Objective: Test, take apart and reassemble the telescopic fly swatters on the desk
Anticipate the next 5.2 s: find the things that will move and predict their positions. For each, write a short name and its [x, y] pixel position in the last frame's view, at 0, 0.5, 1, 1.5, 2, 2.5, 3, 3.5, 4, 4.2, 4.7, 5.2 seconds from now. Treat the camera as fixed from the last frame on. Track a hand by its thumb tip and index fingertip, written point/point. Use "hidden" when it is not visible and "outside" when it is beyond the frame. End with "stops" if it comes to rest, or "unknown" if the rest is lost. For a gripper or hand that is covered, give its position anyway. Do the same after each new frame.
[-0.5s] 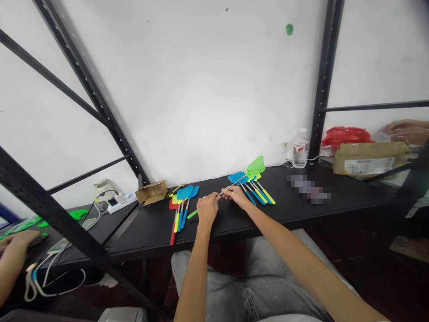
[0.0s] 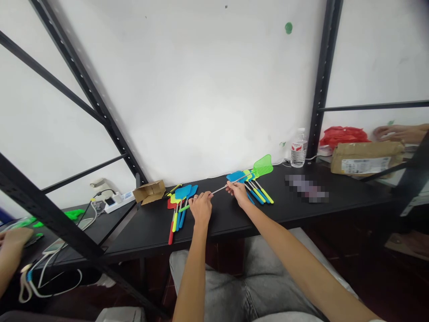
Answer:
green telescopic fly swatter: [229, 185] [231, 185] [231, 185] [231, 184] [232, 183] [236, 182] [237, 180] [239, 180] [235, 182] [236, 183] stops
left hand: [211, 194]/[211, 194] [214, 196]/[215, 195] [216, 196]/[217, 194] [209, 195]/[210, 194] [202, 195]/[205, 194] [213, 195]/[214, 193] [201, 195]/[203, 194] [198, 197]/[202, 193] [198, 199]/[201, 194] [195, 202]/[199, 196] [197, 200]/[197, 200] [203, 200]/[201, 200]
right hand: [227, 181]/[227, 188] [220, 189]/[218, 192] [220, 189]/[219, 195] [223, 183]/[222, 189] [233, 176]/[230, 183] [221, 188]/[220, 191] [228, 180]/[226, 185] [234, 176]/[231, 183] [241, 174]/[236, 181] [248, 173]/[240, 180] stops

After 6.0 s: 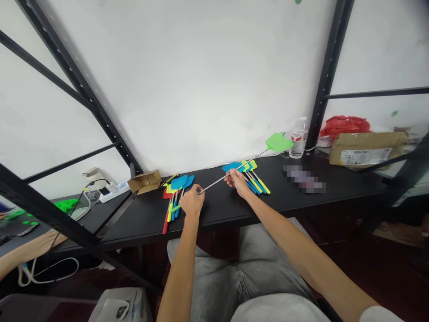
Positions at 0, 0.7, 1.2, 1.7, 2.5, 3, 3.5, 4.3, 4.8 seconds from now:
green telescopic fly swatter: [233, 172] [234, 173] [244, 167] [241, 166] [243, 169] [243, 169] [238, 170] [233, 173] [232, 172]
left hand: [201, 191]/[200, 190] [209, 190]/[208, 189] [213, 190]/[209, 192] [215, 191]/[211, 193] [213, 191]/[209, 197] [212, 189]/[207, 197] [212, 189]/[207, 198] [212, 189]/[208, 197] [213, 188]/[209, 195]
right hand: [230, 169]/[227, 175] [214, 185]/[210, 187] [234, 167]/[229, 175] [230, 170]/[226, 177] [249, 161]/[242, 168] [243, 164]/[239, 172] [233, 168]/[229, 175] [222, 177]/[217, 183] [222, 175]/[216, 178]

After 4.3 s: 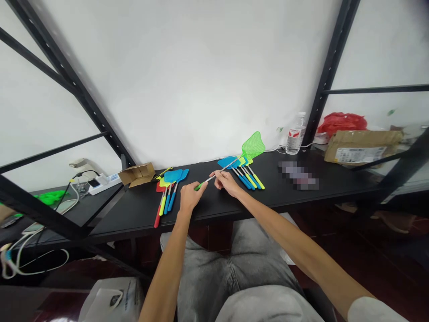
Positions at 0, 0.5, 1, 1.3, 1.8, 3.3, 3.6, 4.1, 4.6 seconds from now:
green telescopic fly swatter: [227, 167] [227, 166] [223, 173] [219, 173] [211, 176] [199, 178] [198, 177] [202, 175] [203, 176]
right hand: [216, 171]/[211, 178] [216, 170]/[210, 173] [247, 158]/[237, 160] [243, 157]/[235, 162] [237, 159]/[231, 165] [224, 165]/[232, 175] [219, 169]/[228, 178] [220, 169]/[224, 177] [207, 183]/[207, 185]

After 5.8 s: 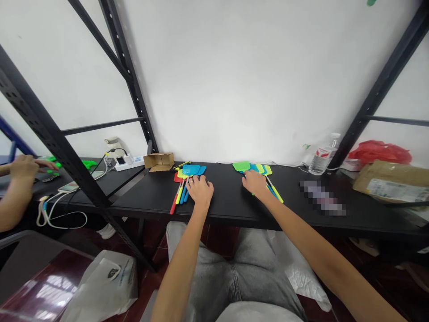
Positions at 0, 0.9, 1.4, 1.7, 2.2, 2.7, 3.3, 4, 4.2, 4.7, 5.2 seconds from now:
green telescopic fly swatter: [248, 177] [256, 170] stops
blue telescopic fly swatter: [192, 182] [212, 187] [224, 180] [225, 180] [231, 178] [232, 175] [237, 177] [238, 175] [241, 174] [246, 174] [251, 172]
left hand: [207, 182]/[206, 180] [214, 185]/[212, 187] [223, 182]/[224, 178] [225, 182]/[226, 178] [223, 181]/[225, 181] [215, 178]/[218, 178] [226, 183]/[226, 182] [217, 179]/[218, 178] [218, 180]/[219, 180] [220, 180]/[221, 180] [215, 180]/[217, 180]
right hand: [244, 177]/[245, 176] [231, 184]/[228, 183] [226, 177]/[222, 179] [228, 176]/[227, 180] [236, 172]/[235, 175] [244, 169]/[242, 173] [228, 178]/[226, 181] [241, 170]/[236, 175] [245, 169]/[240, 173] [235, 173]/[231, 177] [252, 168]/[245, 173]

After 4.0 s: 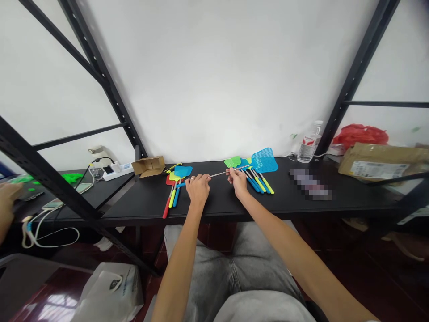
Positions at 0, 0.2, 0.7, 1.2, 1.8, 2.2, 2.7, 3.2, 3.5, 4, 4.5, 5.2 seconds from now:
blue telescopic fly swatter: [228, 172] [231, 171] [235, 170] [240, 168] [250, 167] [251, 165] [254, 164] [254, 164] [255, 164] [251, 167] [250, 170] [219, 172]
left hand: [209, 178]/[210, 177] [209, 179]/[211, 178] [211, 179]/[213, 179] [206, 179]/[209, 179] [214, 180]/[215, 179] [206, 178]/[208, 177] [210, 179]/[211, 177] [212, 178]/[212, 178] [204, 178]/[206, 178] [192, 180]/[197, 175] [210, 180]/[210, 173] [194, 177]/[194, 173]
right hand: [230, 166]/[227, 172] [235, 165]/[230, 170] [224, 170]/[222, 174] [241, 163]/[236, 169] [221, 174]/[219, 178] [235, 165]/[231, 170] [228, 169]/[226, 171] [228, 168]/[226, 173] [235, 164]/[231, 170] [238, 164]/[233, 169] [224, 173]/[220, 173] [235, 165]/[230, 168]

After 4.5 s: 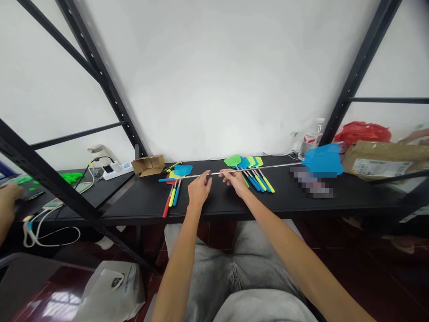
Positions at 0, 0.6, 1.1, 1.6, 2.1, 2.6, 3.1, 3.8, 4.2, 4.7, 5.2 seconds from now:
blue telescopic fly swatter: [250, 168] [218, 170] [224, 171] [212, 171] [202, 173] [192, 179] [194, 175] [201, 178] stops
left hand: [210, 179]/[210, 172] [193, 176]/[194, 172] [198, 177]/[198, 172] [190, 173]/[195, 176] [181, 177]/[184, 178] [169, 180]/[175, 181] [180, 174]/[189, 178] [175, 177]/[185, 179] [180, 176]/[187, 179] [185, 173]/[195, 181] [184, 175]/[189, 182]
right hand: [223, 172]/[220, 171] [235, 164]/[229, 167] [230, 168]/[226, 169] [229, 169]/[228, 169] [239, 162]/[234, 167] [252, 161]/[241, 167] [241, 162]/[232, 168] [255, 162]/[244, 165] [255, 161]/[244, 165] [253, 161]/[242, 167] [258, 163]/[245, 164]

